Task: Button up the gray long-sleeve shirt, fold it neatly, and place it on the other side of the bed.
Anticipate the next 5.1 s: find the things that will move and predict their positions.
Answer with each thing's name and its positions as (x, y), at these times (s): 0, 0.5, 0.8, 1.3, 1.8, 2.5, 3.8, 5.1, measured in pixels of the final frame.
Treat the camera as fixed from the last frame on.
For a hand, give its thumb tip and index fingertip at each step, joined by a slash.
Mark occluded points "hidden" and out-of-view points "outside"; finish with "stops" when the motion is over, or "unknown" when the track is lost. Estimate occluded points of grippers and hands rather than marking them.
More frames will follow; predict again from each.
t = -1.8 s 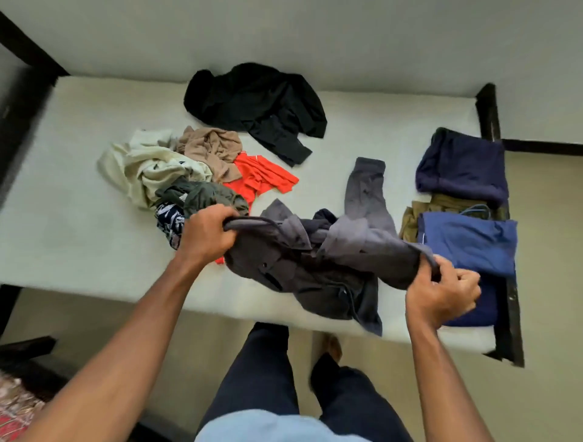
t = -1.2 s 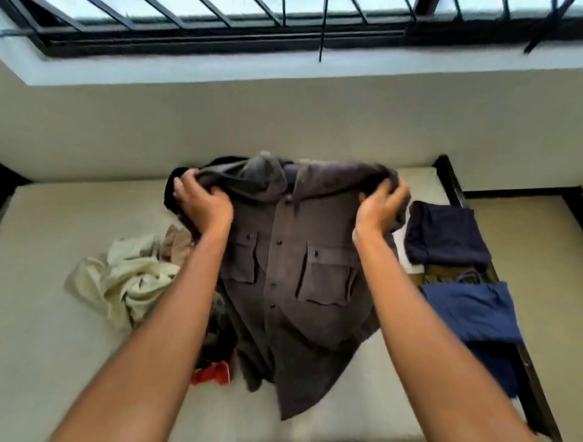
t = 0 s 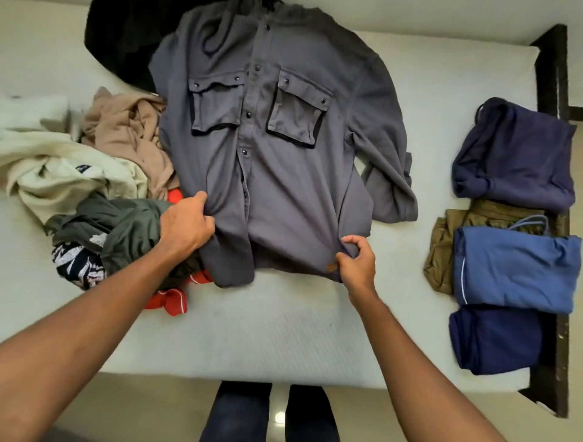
gray hooded long-sleeve shirt: (278, 146) (280, 162) (274, 163) (294, 177) (312, 233) (305, 241) (280, 236) (239, 242)
left hand: (205, 218)/(198, 209) (287, 302)/(304, 267) (313, 244)/(334, 227) (363, 286)/(365, 282) (283, 300)/(273, 284) (213, 340)/(217, 328) (193, 139)/(197, 129) outside/(0, 199)
right hand: (341, 259)/(341, 243) (341, 281)/(346, 276) (341, 262)/(349, 232) (383, 345)/(378, 343) (375, 343)/(375, 331) (364, 359)/(360, 355) (221, 105)/(211, 99) (52, 124)/(32, 129)

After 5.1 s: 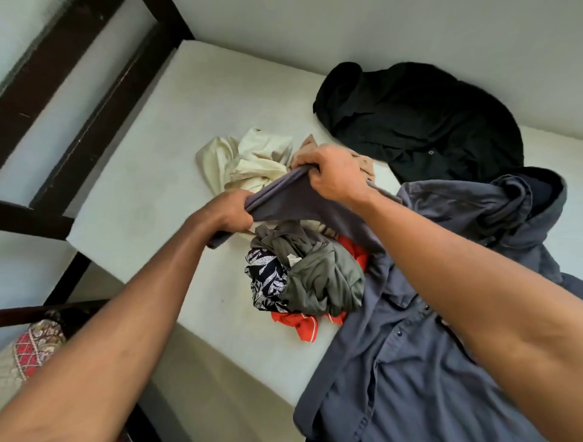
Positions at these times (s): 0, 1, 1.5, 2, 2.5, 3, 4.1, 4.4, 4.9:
gray hooded long-sleeve shirt: (428, 319) (449, 329) (484, 354) (529, 354) (500, 358) (505, 370) (463, 326) (473, 330) (449, 328)
left hand: (245, 222)/(258, 211) (502, 417)/(469, 369) (534, 328)/(533, 318) outside outside outside (386, 310)/(378, 306) (454, 350)/(450, 342) outside
right hand: (315, 172)/(295, 169) (498, 308)/(471, 298) outside outside outside outside (483, 352)/(477, 342) outside (563, 322)/(566, 317)

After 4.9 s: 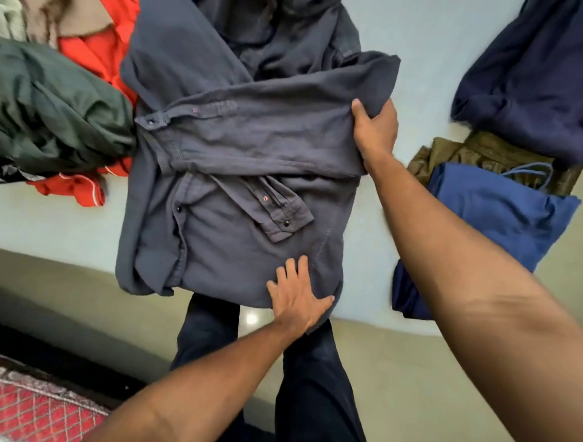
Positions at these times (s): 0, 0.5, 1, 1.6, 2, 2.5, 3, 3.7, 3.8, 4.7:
gray hooded long-sleeve shirt: (251, 146) (247, 149) (243, 161) (232, 149) (182, 127) (162, 113) (185, 109) (193, 163) (188, 161) (183, 201)
left hand: (332, 297)/(302, 261) (323, 265)/(306, 265) (321, 263)/(304, 258) (261, 275)/(259, 269) (138, 240)/(150, 257) (110, 229)/(115, 238) (103, 244)/(113, 242) (137, 273)/(128, 255) (147, 276)/(127, 253) (146, 347)/(152, 333)
right hand: (355, 103)/(367, 100) (364, 93)/(373, 92) (363, 112)/(367, 114) (354, 76)/(362, 67) outside (116, 41)/(130, 14) (167, 280)/(191, 260) (209, 321)/(205, 317) (215, 299)/(217, 293) (205, 338)/(210, 325)

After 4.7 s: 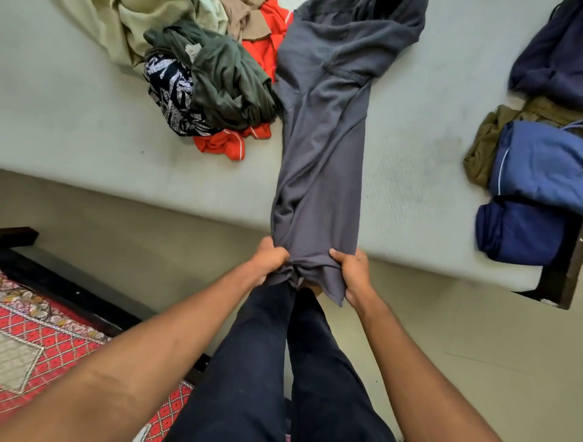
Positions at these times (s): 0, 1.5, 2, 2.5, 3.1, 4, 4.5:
gray hooded long-sleeve shirt: (328, 137) (354, 88) (358, 76) (350, 92) (363, 58) (366, 52) (364, 59)
left hand: (284, 264)/(285, 255) (322, 183)/(334, 137) (338, 124)/(332, 103) (342, 75)/(340, 37) outside (332, 118)/(337, 86) (311, 137)/(326, 118)
right hand: (331, 259)/(333, 250) (335, 185)/(348, 143) (346, 139)/(359, 119) (369, 66)/(376, 71) outside (355, 117)/(372, 90) (351, 151)/(349, 124)

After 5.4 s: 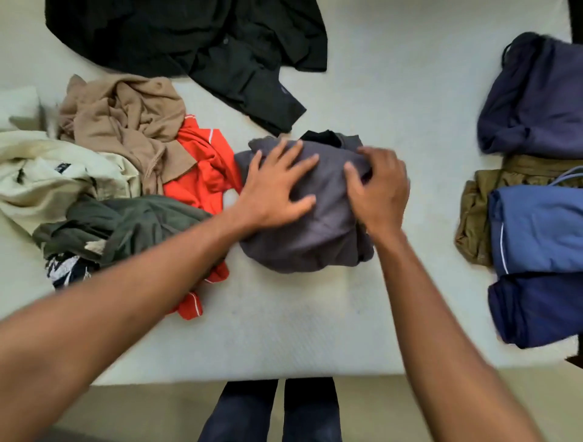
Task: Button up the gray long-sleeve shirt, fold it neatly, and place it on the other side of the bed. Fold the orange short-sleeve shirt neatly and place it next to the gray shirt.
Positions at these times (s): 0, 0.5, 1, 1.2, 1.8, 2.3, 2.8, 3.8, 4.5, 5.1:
gray hooded long-sleeve shirt: (310, 205) (309, 193) (310, 201) (306, 197) (361, 253) (454, 304) (488, 315) (428, 304) stops
orange short-sleeve polo shirt: (205, 169) (205, 169) (205, 169) (205, 169) (205, 169) (205, 169) (205, 169) (205, 169) (208, 175) (187, 210)
pile of unfolded clothes: (105, 182) (105, 182) (105, 182) (105, 182) (105, 182) (105, 182) (105, 182) (105, 182) (78, 186) (8, 195)
left hand: (308, 203)/(309, 162) (306, 228)/(293, 201) (280, 194)/(274, 198) (281, 190)/(277, 190) (346, 274)/(311, 240) (433, 332)/(409, 307) (432, 300)/(394, 267) (214, 280)/(209, 255) (135, 199)/(151, 153) (32, 233)/(38, 173)
right hand: (348, 169)/(359, 155) (321, 226)/(349, 189) (333, 214)/(358, 200) (324, 215)/(337, 201) (400, 282)/(397, 244) (495, 325)/(480, 295) (505, 313)/(532, 280) (294, 275)/(288, 267) (200, 176)/(205, 171) (219, 157)/(236, 150)

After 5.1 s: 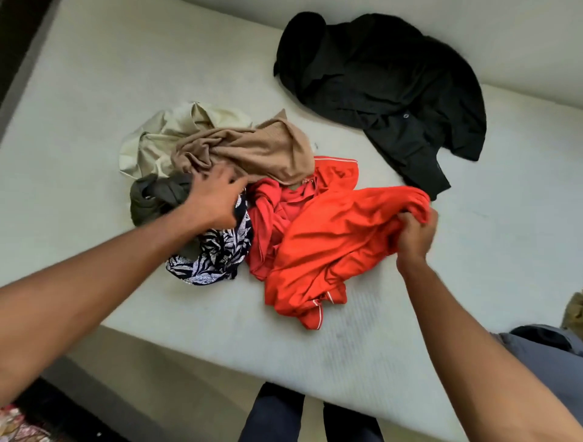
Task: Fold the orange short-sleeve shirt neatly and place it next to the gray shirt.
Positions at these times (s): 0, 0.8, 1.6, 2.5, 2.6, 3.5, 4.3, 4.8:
orange short-sleeve polo shirt: (332, 237) (404, 264) (409, 287) (456, 280) (452, 269) (575, 169) (359, 283) (355, 270)
pile of unfolded clothes: (214, 182) (222, 193) (199, 181) stops
left hand: (229, 220)/(249, 175) (315, 261)/(342, 237) (405, 273)/(430, 230) (347, 243)/(343, 235) (327, 225)/(336, 217) (321, 155)/(335, 109) (242, 311)/(239, 294) (286, 223)/(265, 210)
right hand: (397, 211)/(408, 208) (438, 286)/(437, 277) (445, 274)/(436, 250) outside outside outside (310, 410)/(321, 394) (348, 172)/(357, 149)

